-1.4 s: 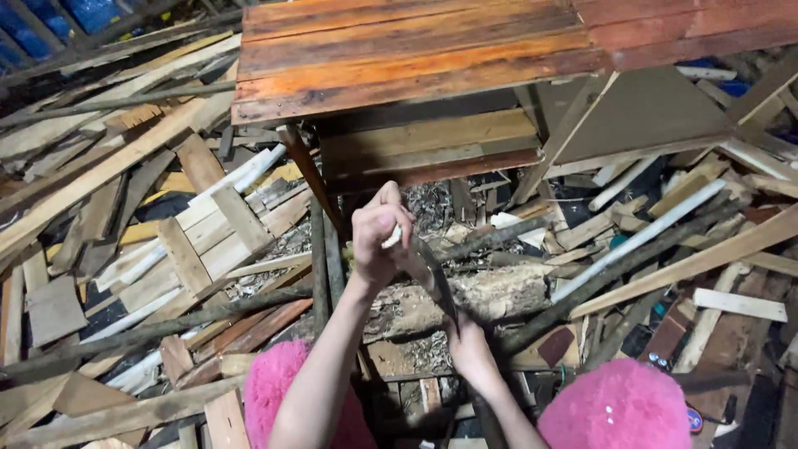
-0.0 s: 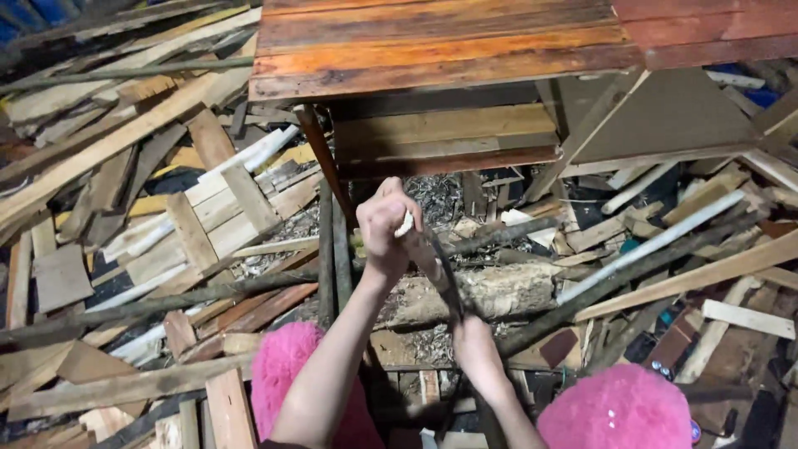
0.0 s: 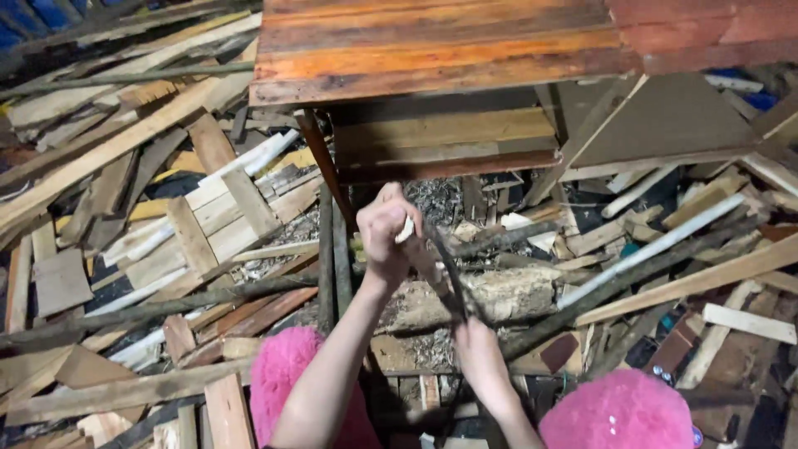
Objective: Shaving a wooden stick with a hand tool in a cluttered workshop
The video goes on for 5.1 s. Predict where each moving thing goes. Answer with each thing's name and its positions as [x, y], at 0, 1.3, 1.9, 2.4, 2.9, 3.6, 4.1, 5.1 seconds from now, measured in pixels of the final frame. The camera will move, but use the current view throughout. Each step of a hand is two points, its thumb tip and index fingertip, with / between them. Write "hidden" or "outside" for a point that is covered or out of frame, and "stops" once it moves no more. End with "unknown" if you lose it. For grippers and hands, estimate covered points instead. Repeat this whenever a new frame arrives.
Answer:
peeled wooden stick: [423, 258] [442, 265] [445, 274] [447, 270] [429, 254] [406, 261] [402, 252] [430, 219]
dark curved machete with long handle: [465, 324] [469, 330] [471, 322] [487, 323] [484, 314] [471, 330] [463, 315] [469, 331]
left hand: [399, 214]/[423, 233] [423, 227]/[441, 253] [415, 252]/[430, 271] [424, 257]/[433, 277] [398, 220]/[419, 235] [371, 229]/[398, 242] [359, 210]/[382, 236] [411, 136]/[426, 172]
right hand: [462, 329]/[457, 337] [458, 321]/[457, 326] [466, 322]/[460, 338] [479, 324]/[468, 346] [476, 315]/[468, 338] [463, 326]/[460, 337] [456, 304]/[454, 330] [461, 327]/[467, 312]

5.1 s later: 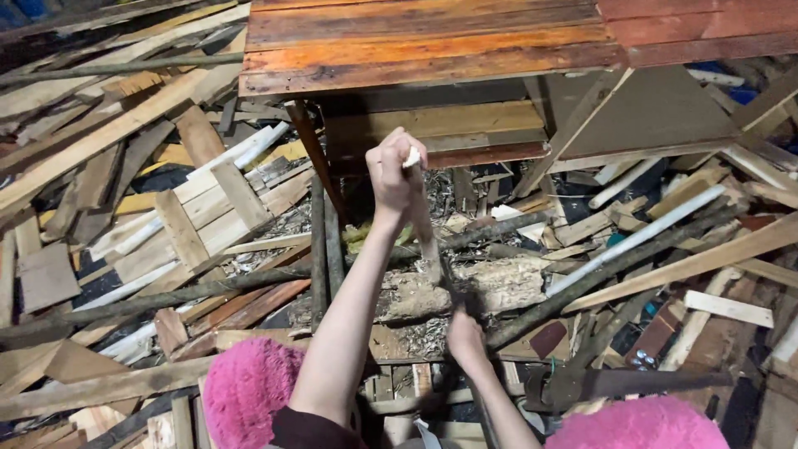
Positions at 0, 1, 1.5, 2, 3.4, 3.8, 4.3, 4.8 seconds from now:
right hand: [455, 326]/[461, 311] [452, 326]/[450, 327] [457, 322]/[456, 321] [452, 318]/[450, 319] [459, 322]/[456, 323] [454, 322]/[450, 321] [458, 316]/[456, 317] [451, 323]/[451, 322]

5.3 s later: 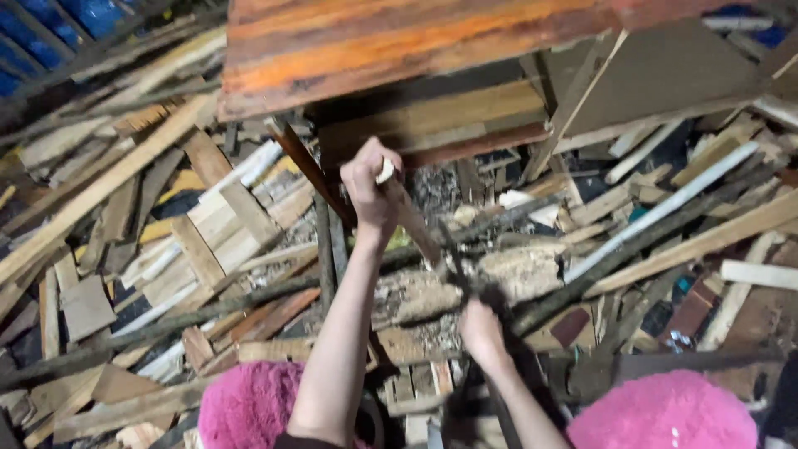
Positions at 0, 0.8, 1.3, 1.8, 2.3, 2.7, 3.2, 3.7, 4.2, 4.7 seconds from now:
dark curved machete with long handle: [471, 309] [479, 329] [479, 328] [477, 330] [474, 305] [478, 303] [478, 301] [479, 307] [481, 302] [472, 322]
left hand: [376, 147]/[400, 177] [377, 169]/[400, 196] [368, 176]/[393, 199] [352, 149]/[386, 177] [383, 151]/[385, 168] [397, 148]/[400, 169] [399, 147]/[402, 169] [406, 166]/[403, 182] [400, 165]/[402, 184] [404, 158]/[405, 171]
right hand: [467, 315]/[467, 319] [475, 325]/[476, 326] [475, 325]/[475, 326] [471, 335]/[477, 329] [469, 309]/[472, 307] [474, 305]/[479, 303] [474, 307]/[481, 303] [477, 310]/[482, 309] [478, 305]/[479, 306] [470, 322]/[471, 321]

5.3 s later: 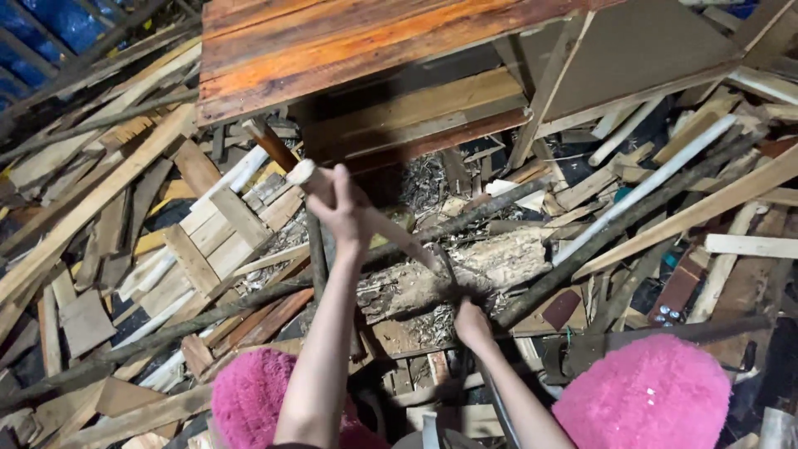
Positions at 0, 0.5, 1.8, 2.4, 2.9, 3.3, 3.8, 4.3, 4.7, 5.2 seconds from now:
peeled wooden stick: [380, 224] [363, 235] [359, 241] [357, 245] [360, 244] [359, 244] [366, 250] [379, 252] [379, 248] [382, 254]
dark curved machete with long handle: [464, 312] [453, 288] [465, 327] [460, 325] [470, 330] [451, 288] [455, 296] [463, 323] stops
left hand: [340, 162]/[346, 175] [327, 180]/[343, 205] [327, 191]/[339, 210] [334, 191]/[348, 213] [353, 199]/[352, 215] [340, 199]/[345, 221] [349, 213]/[352, 238] [364, 209]/[359, 223] [356, 205]/[352, 214] [363, 222]/[371, 244]
right hand: [463, 316]/[465, 315] [447, 293]/[447, 286] [458, 327]/[458, 312] [449, 322]/[452, 306] [466, 329]/[468, 333] [441, 290]/[449, 280] [449, 298]/[454, 289] [459, 314]/[460, 319] [470, 320]/[471, 323] [459, 327]/[463, 333]

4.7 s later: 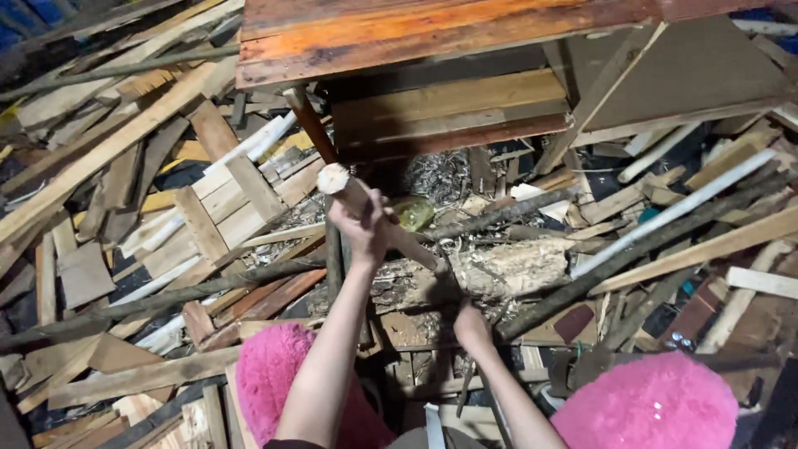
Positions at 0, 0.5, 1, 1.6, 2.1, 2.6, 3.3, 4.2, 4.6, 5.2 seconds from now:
peeled wooden stick: [394, 233] [401, 241] [401, 240] [408, 241] [414, 244] [413, 236] [415, 244] [408, 242] [403, 243] [422, 278]
dark curved machete with long handle: [465, 318] [462, 319] [458, 295] [472, 323] [463, 313] [466, 299] [466, 313] [466, 297] [471, 317] [465, 373]
left hand: [376, 186]/[370, 195] [387, 205]/[390, 229] [374, 206]/[395, 223] [401, 209]/[409, 211] [415, 211]/[413, 201] [414, 208]/[415, 194] [419, 206]/[426, 198] [419, 205]/[413, 217] [404, 197]/[397, 218] [331, 160]/[327, 178]
right hand: [466, 316]/[466, 319] [457, 322]/[459, 328] [452, 298]/[457, 289] [466, 323]/[468, 321] [459, 314]/[463, 312] [462, 304]/[467, 307] [458, 322]/[463, 325] [463, 305]/[464, 301] [457, 305]/[457, 305] [536, 342]/[474, 286]

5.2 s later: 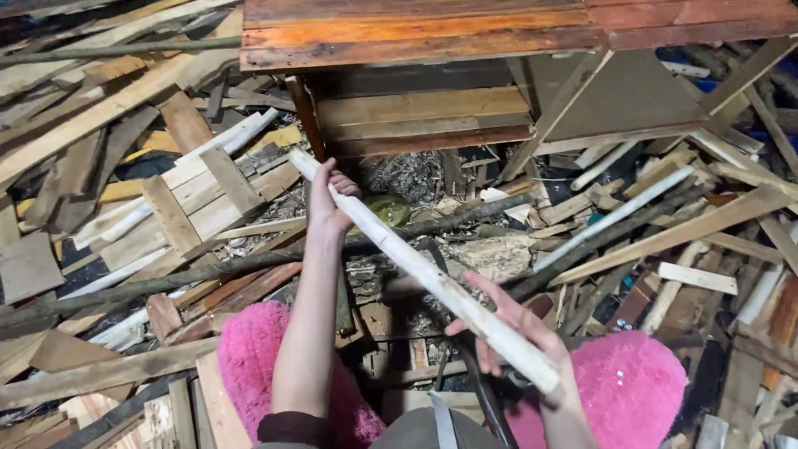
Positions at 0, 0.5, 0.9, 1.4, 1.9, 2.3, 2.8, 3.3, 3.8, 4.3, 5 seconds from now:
peeled wooden stick: [418, 266] [485, 278] [423, 248] [400, 252] [398, 262] [384, 256] [401, 252] [397, 241] [397, 235] [400, 232] [410, 241]
dark curved machete with long handle: [464, 334] [464, 334] [464, 334] [457, 338] [458, 327] [470, 314] [447, 332] [443, 324] stops
left hand: [332, 161]/[327, 177] [468, 283]/[496, 245] [435, 214]/[418, 160] [409, 207]/[388, 180] [416, 218]/[388, 199] [389, 213]/[377, 213] [388, 208]/[383, 215] [374, 199]/[355, 172] [363, 187]/[349, 160] [372, 187]/[352, 154] [393, 197]/[368, 145]
right hand: [525, 308]/[464, 272] [498, 269]/[476, 269] [475, 269]/[469, 259] [442, 330]/[443, 326] [451, 314]/[445, 320] [477, 341]/[461, 339] [447, 361]/[438, 371] [445, 353]/[437, 354] [436, 335]/[431, 348] [437, 346]/[436, 331] [443, 344]/[434, 347]

